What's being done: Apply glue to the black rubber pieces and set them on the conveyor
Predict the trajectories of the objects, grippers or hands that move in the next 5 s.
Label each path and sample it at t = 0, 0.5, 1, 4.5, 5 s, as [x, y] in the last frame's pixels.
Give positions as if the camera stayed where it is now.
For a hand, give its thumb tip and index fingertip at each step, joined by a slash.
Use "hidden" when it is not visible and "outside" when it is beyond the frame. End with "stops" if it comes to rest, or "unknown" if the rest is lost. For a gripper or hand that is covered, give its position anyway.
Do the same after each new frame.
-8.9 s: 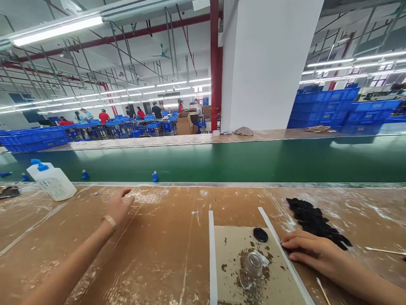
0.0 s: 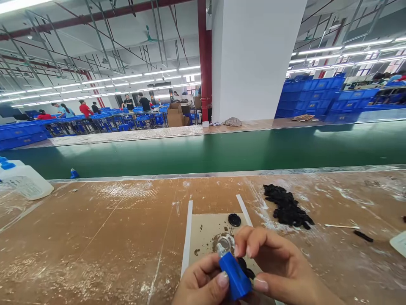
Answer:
blue plastic part with clear tip: [233, 273] [233, 273] [226, 262] hidden hidden
right hand: [259, 285]/[251, 260] [250, 287]/[246, 276] [247, 278]/[229, 264] [268, 196]/[267, 196] [269, 201]/[263, 200]

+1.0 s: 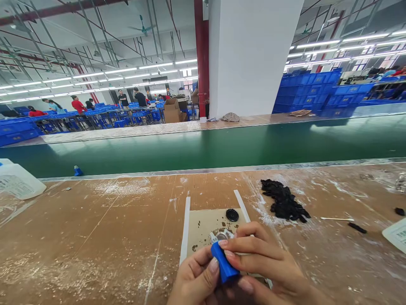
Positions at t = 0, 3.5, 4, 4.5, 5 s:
blue plastic part with clear tip: [78, 171] [78, 171] [78, 171] [78, 171] [130, 163]
right hand: [245, 276]/[226, 262] [265, 191]/[264, 191] [265, 196]/[259, 195] [264, 198]/[260, 200] [254, 195]/[251, 188]

